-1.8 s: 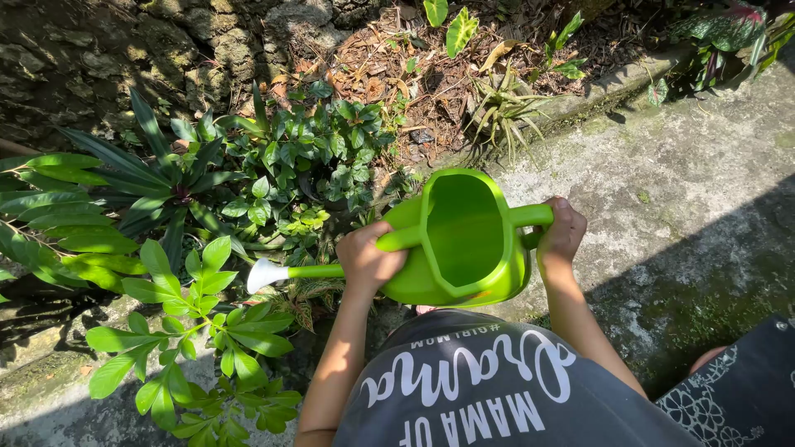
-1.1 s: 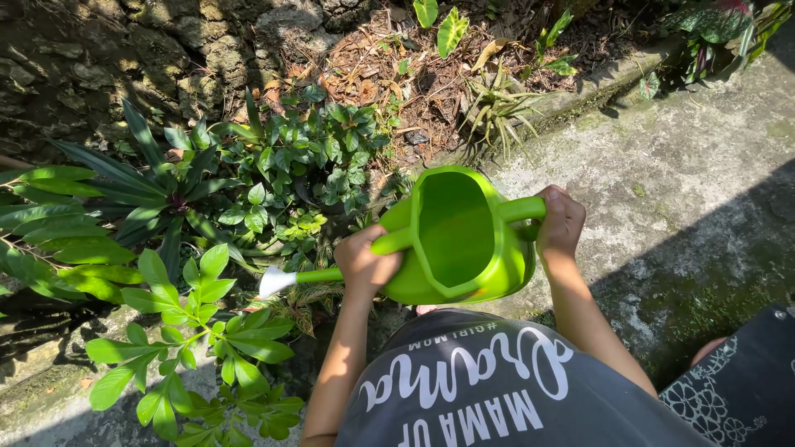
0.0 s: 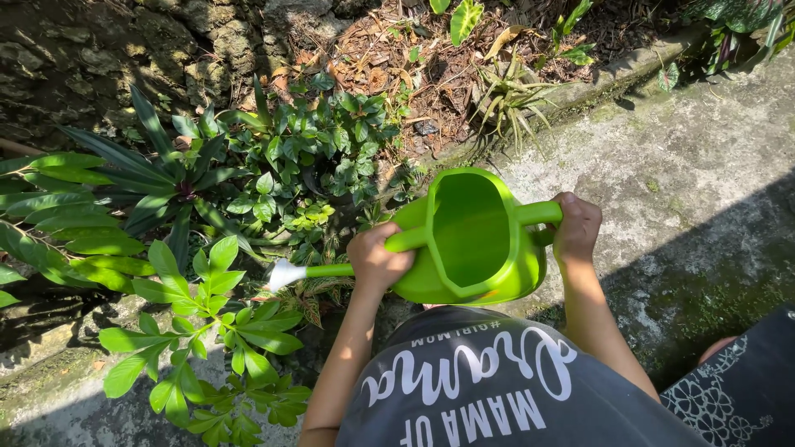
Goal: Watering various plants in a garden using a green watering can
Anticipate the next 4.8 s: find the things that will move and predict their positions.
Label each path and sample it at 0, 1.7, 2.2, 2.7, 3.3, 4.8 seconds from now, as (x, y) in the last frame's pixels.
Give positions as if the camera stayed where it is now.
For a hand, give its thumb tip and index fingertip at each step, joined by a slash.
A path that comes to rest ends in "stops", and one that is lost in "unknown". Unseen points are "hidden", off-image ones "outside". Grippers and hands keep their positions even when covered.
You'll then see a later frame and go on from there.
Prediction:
green watering can: (467, 240) (474, 238) (478, 224) (477, 229) (490, 231) (476, 234)
right hand: (569, 195)/(547, 216) (586, 189)/(563, 204) (572, 181)/(567, 214) (567, 186)/(562, 218) (610, 189)/(590, 205) (590, 192)/(568, 216)

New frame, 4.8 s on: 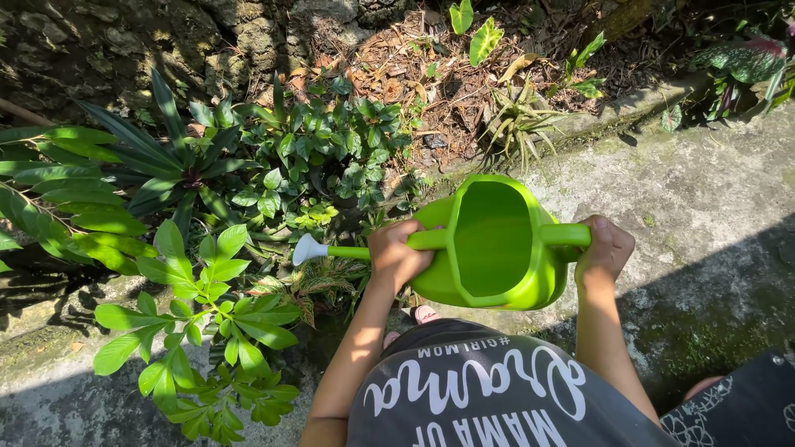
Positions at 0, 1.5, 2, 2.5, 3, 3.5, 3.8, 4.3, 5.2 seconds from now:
left hand: (433, 237)/(423, 241) (417, 236)/(413, 246) (411, 248)/(409, 252) (419, 246)/(413, 246) (400, 242)/(402, 247) (414, 243)/(407, 248) (408, 243)/(407, 250) (412, 244)/(410, 245) (416, 240)/(413, 241)
right hand: (601, 215)/(577, 236) (583, 209)/(560, 226) (559, 194)/(558, 228) (589, 225)/(562, 241) (562, 195)/(555, 230) (582, 215)/(557, 231) (567, 197)/(555, 230) (585, 215)/(560, 232) (584, 210)/(559, 228)

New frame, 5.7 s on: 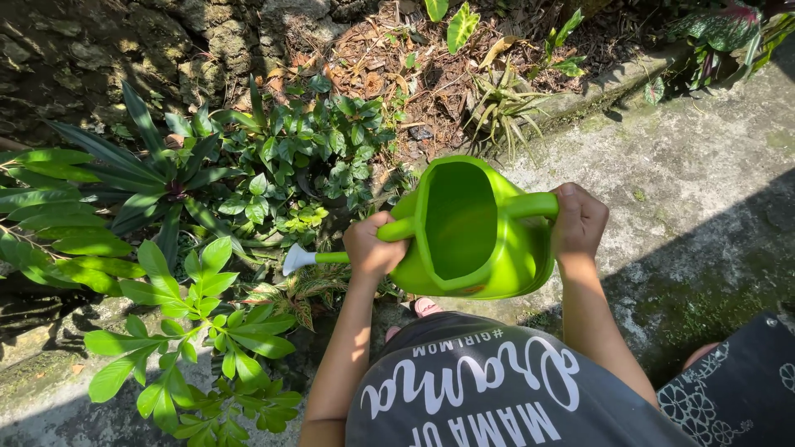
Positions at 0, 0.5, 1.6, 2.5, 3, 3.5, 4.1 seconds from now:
green watering can: (470, 231) (465, 230) (456, 214) (463, 190) (480, 199) (471, 198) (436, 198)
left hand: (399, 234)/(397, 240) (395, 242)/(394, 245) (399, 233)/(392, 245) (408, 216)/(405, 223) (418, 220)/(418, 223) (415, 223)/(407, 217) (387, 227)/(384, 236)
right hand: (568, 185)/(544, 209) (554, 175)/(540, 203) (516, 139)/(544, 182) (510, 110)/(542, 144) (551, 119)/(568, 153) (559, 115)/(554, 144) (475, 113)/(496, 140)

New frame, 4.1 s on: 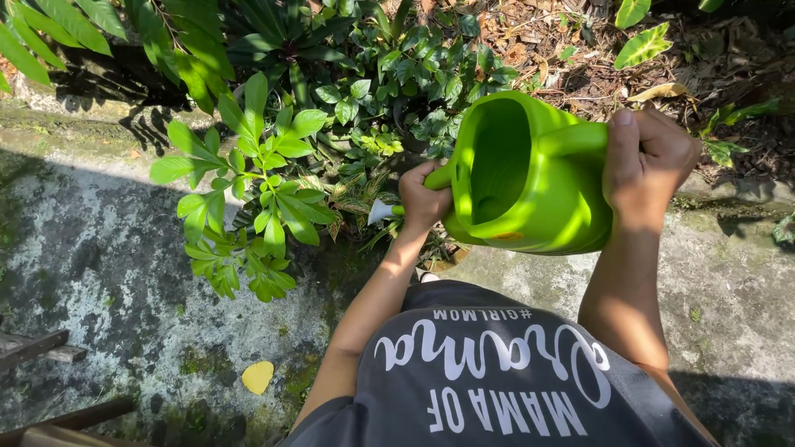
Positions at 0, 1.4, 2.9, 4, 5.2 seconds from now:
green watering can: (524, 178) (535, 173) (539, 198) (538, 208) (516, 200)
left hand: (458, 179)/(450, 187) (468, 173)/(451, 185) (468, 186)/(460, 191) (466, 197)/(469, 192) (444, 189)/(442, 195)
right hand: (629, 111)/(627, 154) (595, 103)/(605, 120) (611, 163)/(615, 191) (675, 206)/(651, 234) (627, 165)/(610, 204)

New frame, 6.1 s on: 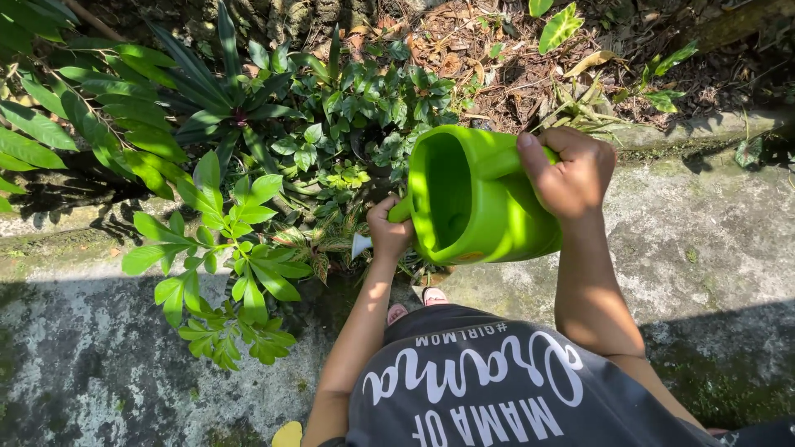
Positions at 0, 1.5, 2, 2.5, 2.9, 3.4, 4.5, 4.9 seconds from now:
green watering can: (478, 197) (493, 202) (503, 219) (510, 212) (509, 211) (501, 185) (487, 191) (490, 186)
right hand: (531, 133)/(542, 165) (574, 145)/(588, 184) (619, 177)/(600, 212) (602, 172)/(609, 213) (639, 185)/(615, 211) (602, 141)/(602, 181) (599, 152)/(591, 187) (534, 119)/(551, 150)

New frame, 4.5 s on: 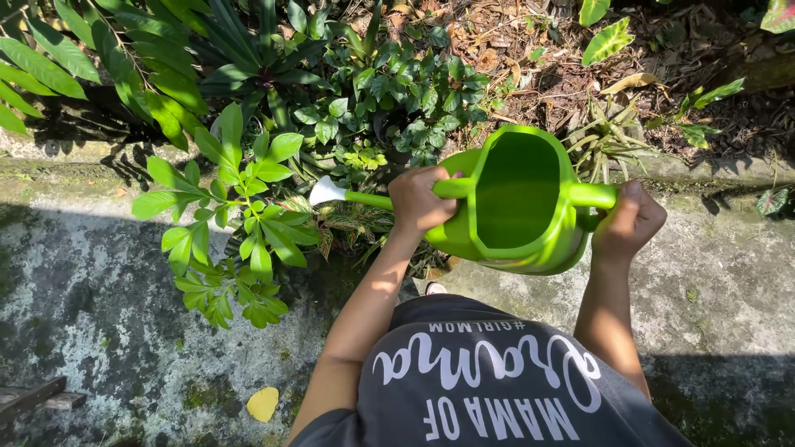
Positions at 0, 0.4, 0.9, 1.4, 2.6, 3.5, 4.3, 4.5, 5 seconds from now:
green watering can: (509, 202) (514, 198) (511, 200) (519, 198) (530, 200) (538, 190) (558, 205) (537, 206) (528, 213)
left hand: (450, 194)/(447, 191) (456, 194)/(445, 206) (449, 185)/(439, 196) (457, 178)/(444, 193) (456, 196)/(454, 198) (468, 191)/(460, 195) (497, 206)/(495, 201) (473, 201)/(459, 217) (459, 197)/(446, 211)
right hand: (634, 183)/(617, 217) (575, 137)/(587, 173) (604, 153)/(589, 197) (619, 160)/(608, 206) (646, 178)/(626, 202) (640, 162)/(640, 202) (706, 184)/(680, 192) (642, 171)/(647, 207) (672, 197)/(661, 218)

